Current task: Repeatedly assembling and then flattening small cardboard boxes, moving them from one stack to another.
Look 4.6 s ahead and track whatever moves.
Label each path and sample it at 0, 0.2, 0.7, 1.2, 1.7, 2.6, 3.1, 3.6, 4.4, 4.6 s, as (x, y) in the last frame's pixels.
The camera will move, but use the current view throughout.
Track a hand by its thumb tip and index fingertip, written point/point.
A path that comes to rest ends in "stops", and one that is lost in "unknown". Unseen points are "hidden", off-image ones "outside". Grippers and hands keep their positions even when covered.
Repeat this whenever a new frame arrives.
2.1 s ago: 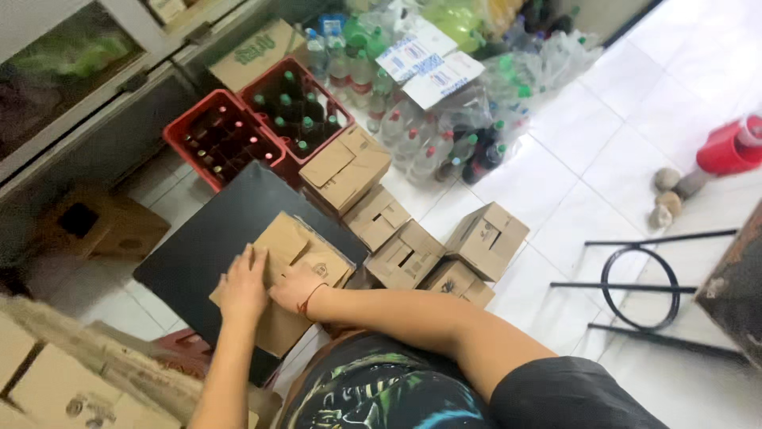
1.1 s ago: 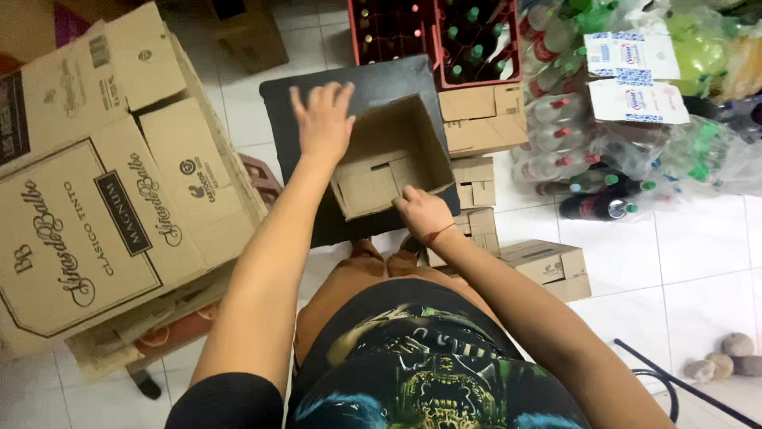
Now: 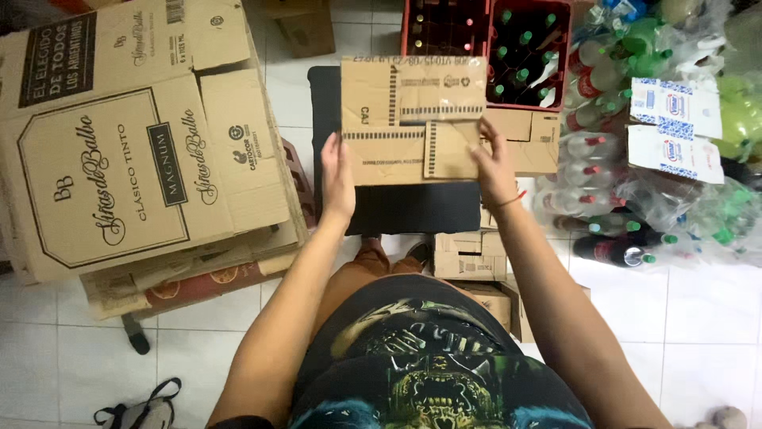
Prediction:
small cardboard box with blue triple logo: (412, 120) (406, 144) (399, 170) (412, 149) (417, 135) (415, 137) (429, 132) (327, 52) (184, 146) (160, 147)
left hand: (342, 142)/(335, 133) (366, 175)/(331, 152) (384, 229)/(381, 172) (395, 181)/(379, 176) (376, 191)/(360, 158) (369, 203)/(342, 157) (367, 189)/(360, 187) (218, 144)/(222, 141) (167, 263)/(163, 270) (176, 233)/(171, 239)
right hand: (471, 147)/(483, 116) (444, 174)/(468, 136) (426, 159)/(405, 136) (452, 88)/(438, 90) (480, 87)/(495, 65) (473, 135)/(452, 137) (433, 141)/(439, 133) (295, 162)/(287, 105) (193, 223)/(167, 184) (192, 216)/(166, 180)

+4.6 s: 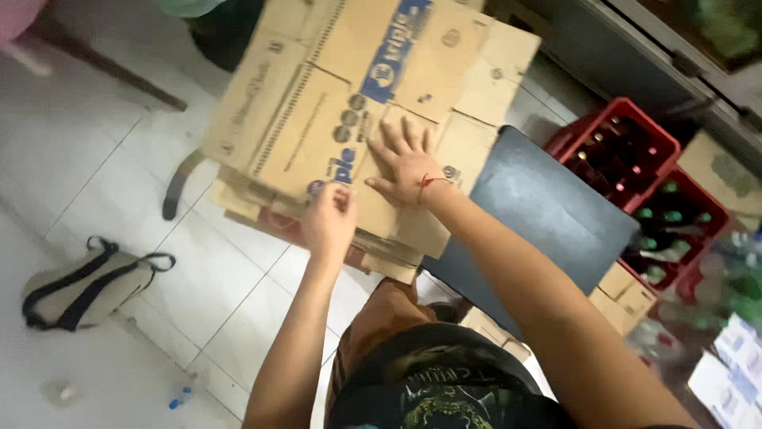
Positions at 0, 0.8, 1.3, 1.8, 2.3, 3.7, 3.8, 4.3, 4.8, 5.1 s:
small cardboard box with blue triple logo: (363, 101) (345, 85) stops
wide creased brown cardboard box: (621, 298) (621, 298) (621, 298) (633, 301) (661, 315) (609, 284) (616, 284) (666, 297) (642, 299) (666, 286)
left hand: (353, 192)/(346, 194) (588, 297)/(593, 294) (591, 286)/(615, 268) (588, 284)/(599, 270) (585, 283)/(602, 271) (555, 207)/(547, 200) (563, 202)/(554, 197) (604, 185)/(590, 175) (549, 192)/(520, 201) (573, 186)/(554, 191)
right hand: (371, 185)/(372, 142) (572, 409)/(577, 402) (549, 347)/(556, 343) (584, 300)/(592, 295) (618, 320)/(611, 315) (554, 296)/(561, 283) (556, 301)/(565, 290) (570, 307)/(585, 308) (730, 319)/(696, 319) (742, 318)/(714, 312)

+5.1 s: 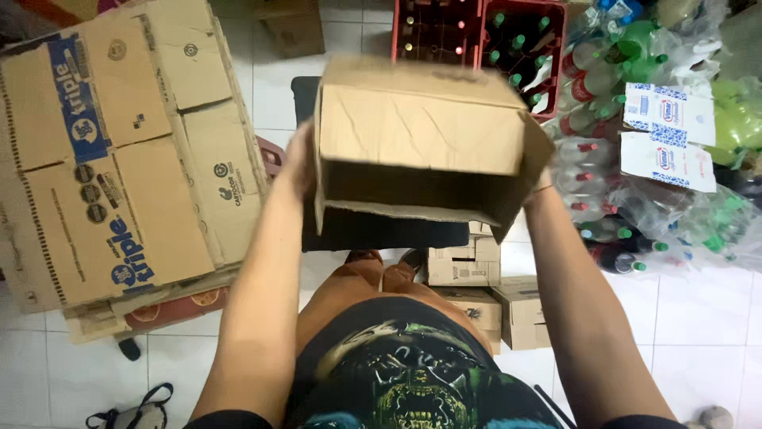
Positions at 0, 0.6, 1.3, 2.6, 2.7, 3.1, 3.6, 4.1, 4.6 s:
wide creased brown cardboard box: (423, 145) (390, 127) (388, 139) (397, 122) (397, 121) (404, 113) (404, 109) (390, 115) (117, 154)
left hand: (321, 109)/(333, 119) (324, 155)/(289, 129) (379, 215)/(374, 140) (375, 152)/(320, 92) (370, 153)/(333, 93) (311, 116)/(292, 84) (336, 185)/(296, 161) (304, 172)/(294, 153) (51, 288)/(70, 288)
right hand: (549, 109)/(538, 117) (465, 158)/(496, 115) (406, 129)/(384, 94) (461, 155)/(512, 99) (469, 157)/(504, 108) (498, 152)/(500, 114) (457, 196)/(470, 166) (374, 181)/(396, 124) (165, 238)/(111, 197)

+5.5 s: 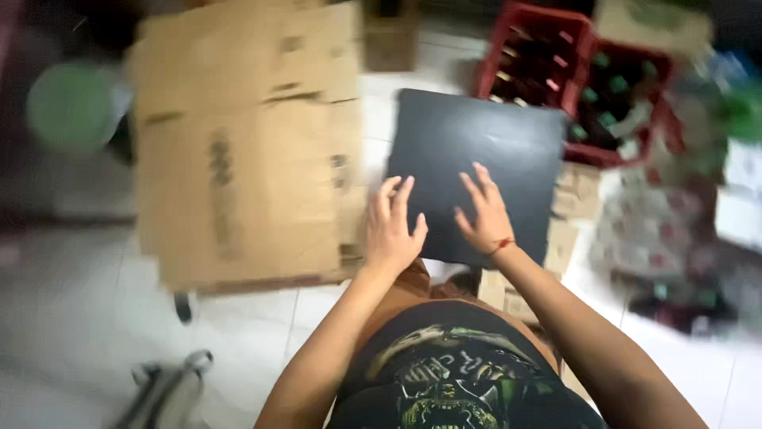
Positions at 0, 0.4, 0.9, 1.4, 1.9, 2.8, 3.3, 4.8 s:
small cardboard box with red triple logo: (561, 241) (561, 241) (561, 241) (541, 245) (597, 248) (494, 210) (469, 198) (480, 179)
left hand: (415, 215)/(404, 181) (518, 215)/(535, 191) (557, 177)/(567, 160) (535, 172)/(539, 156) (542, 171)/(551, 157) (477, 201)/(498, 164) (468, 189)/(474, 157) (391, 137)/(401, 132)
right hand: (454, 211)/(455, 174) (557, 277)/(579, 261) (533, 281)/(537, 278) (529, 247)/(528, 250) (576, 251)/(576, 255) (481, 227)/(481, 222) (470, 226)/(468, 223) (585, 150)/(564, 142)

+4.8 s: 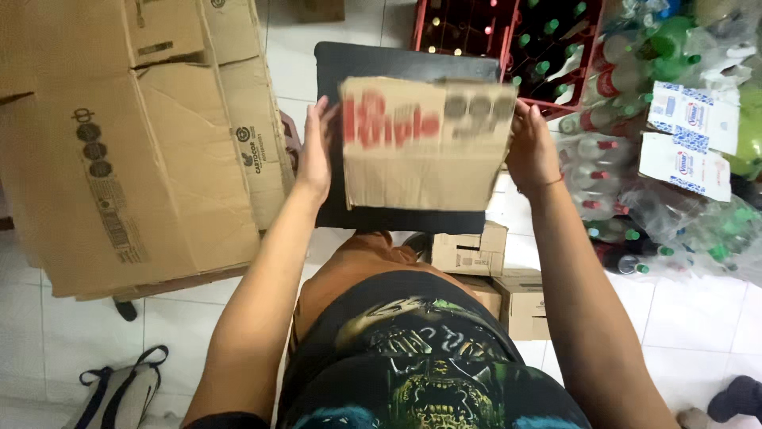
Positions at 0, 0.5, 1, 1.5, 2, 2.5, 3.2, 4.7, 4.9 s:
small cardboard box with red triple logo: (423, 145) (407, 146) (405, 146) (416, 139) (420, 128) (415, 109) (404, 97) (78, 118) (78, 118)
left hand: (313, 105)/(329, 97) (373, 190)/(340, 142) (383, 206)/(385, 149) (384, 193)/(386, 188) (372, 197)/(339, 144) (369, 175)/(344, 139) (300, 153)/(296, 147) (455, 201)/(474, 183) (454, 221)/(473, 205)
right hand: (528, 106)/(507, 98) (454, 182)/(481, 136) (446, 148)/(425, 106) (469, 82)/(466, 74) (517, 121)/(491, 122) (482, 128)/(467, 143) (391, 143)/(415, 101) (479, 265)/(493, 256) (460, 286)/(469, 282)

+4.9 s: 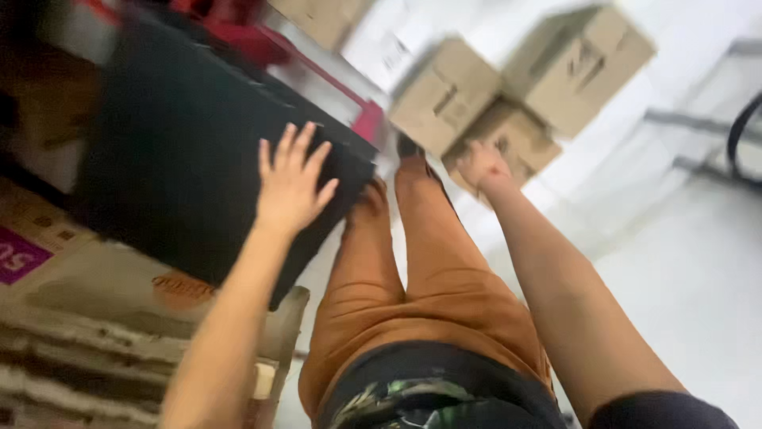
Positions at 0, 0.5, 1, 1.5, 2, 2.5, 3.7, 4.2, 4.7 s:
worn cardboard box with black printed flaps: (444, 95) (429, 35) (455, 110) (524, 52) (269, 151) (246, 170) (179, 166) (132, 157) (153, 172)
left hand: (332, 186)/(326, 150) (274, 304)/(252, 282) (348, 202)/(331, 167) (360, 184)/(352, 141) (196, 275)/(150, 231) (100, 241)/(92, 222) outside/(12, 337) outside/(49, 382) (119, 365)/(82, 358)
right hand: (456, 160)/(463, 142) (425, 59)/(439, 43) (448, 101)/(451, 99) (513, 104)/(523, 83) (288, 229)/(269, 201) (257, 258)/(238, 250) outside/(41, 98) (178, 120)/(154, 70) (220, 211)/(152, 180)

